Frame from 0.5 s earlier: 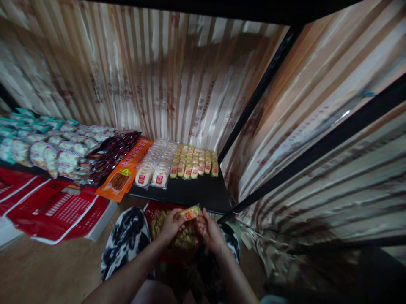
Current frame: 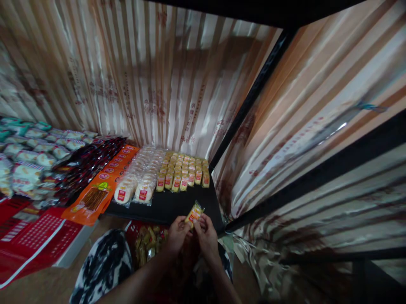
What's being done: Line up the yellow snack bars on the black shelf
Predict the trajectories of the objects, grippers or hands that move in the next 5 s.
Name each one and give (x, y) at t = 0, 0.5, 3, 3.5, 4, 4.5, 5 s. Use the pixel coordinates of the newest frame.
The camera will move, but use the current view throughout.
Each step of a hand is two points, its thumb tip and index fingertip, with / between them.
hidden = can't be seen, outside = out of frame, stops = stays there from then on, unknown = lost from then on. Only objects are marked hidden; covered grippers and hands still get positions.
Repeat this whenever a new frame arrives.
yellow snack bar with red label: (194, 214) (196, 190) (192, 184) stops
yellow snack bar with red label: hidden hidden hidden (172, 247) (172, 243) (193, 218) (204, 195)
left hand: (192, 221)/(189, 220) (192, 205)/(196, 196) unknown
right hand: (195, 220)/(198, 215) (198, 191)/(199, 188) (184, 237)/(180, 236) (179, 242)/(174, 236) (179, 245)/(176, 235) (194, 225)/(195, 217) (206, 198)/(206, 194)

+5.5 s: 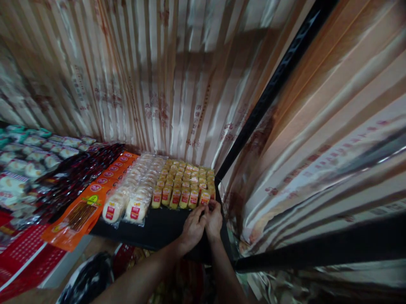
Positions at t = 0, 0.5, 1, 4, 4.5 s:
yellow snack bar with red label: hidden hidden hidden (153, 276) (154, 289)
right hand: (207, 204)/(209, 202) (205, 206)/(206, 199) (203, 208)/(200, 204) (167, 282)/(167, 271) (161, 294)/(161, 275)

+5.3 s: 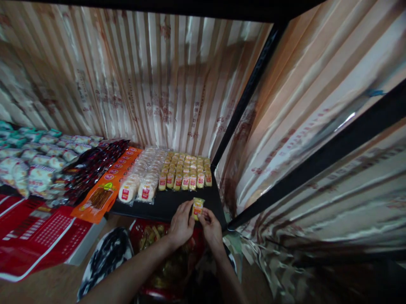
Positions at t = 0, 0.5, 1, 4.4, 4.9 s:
yellow snack bar with red label: (197, 209) (203, 190) (201, 185) stops
left hand: (191, 218)/(194, 202) (200, 204)/(204, 194) (199, 201)/(203, 193) (147, 232)/(151, 230) (150, 233)/(155, 233)
right hand: (199, 214)/(200, 210) (206, 194)/(205, 191) (204, 189)/(206, 184) unknown

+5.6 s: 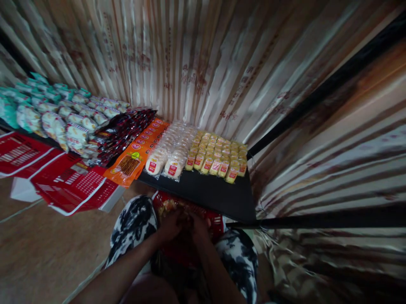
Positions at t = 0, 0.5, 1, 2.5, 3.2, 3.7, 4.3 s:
yellow snack bar with red label: hidden (185, 219) (197, 218) (250, 181) (244, 173) stops
left hand: (181, 222)/(185, 210) (179, 216)/(181, 211) (194, 214)/(196, 210) (249, 193)/(251, 189) (240, 187)/(243, 184) (239, 187)/(239, 182) (241, 190)/(245, 185)
right hand: (189, 211)/(189, 214) (193, 217)/(192, 216) (199, 225)/(198, 218) (249, 186)/(249, 182) (248, 177)/(248, 174) (245, 176)/(246, 173) (246, 180)/(250, 175)

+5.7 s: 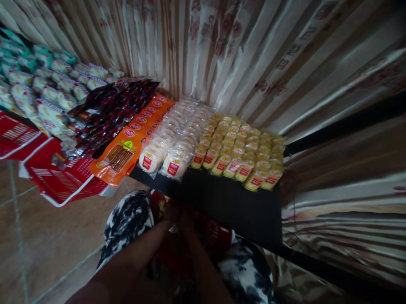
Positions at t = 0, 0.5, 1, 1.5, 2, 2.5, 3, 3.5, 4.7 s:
yellow snack bar with red label: hidden hidden hidden (177, 241) (188, 261) (188, 265) (248, 238) (277, 191) (270, 169)

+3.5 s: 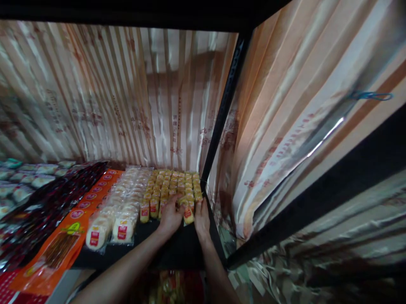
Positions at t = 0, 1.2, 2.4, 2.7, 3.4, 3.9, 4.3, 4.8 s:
yellow snack bar with red label: (187, 212) (182, 199) (204, 173) (204, 173) (203, 176) (201, 176) (201, 178) (200, 179)
left hand: (183, 205)/(184, 196) (179, 193)/(179, 186) (203, 173)/(206, 167) (202, 174)/(207, 170) (202, 177)/(204, 177) (202, 177)/(202, 179) (202, 177)/(203, 174) (194, 197)/(201, 192)
right hand: (199, 202)/(203, 198) (206, 184)/(204, 180) (199, 186)/(198, 182) (200, 186)/(198, 182) (201, 186)/(198, 184) (202, 186)/(200, 182) (204, 186)/(201, 183) (200, 187)/(199, 184)

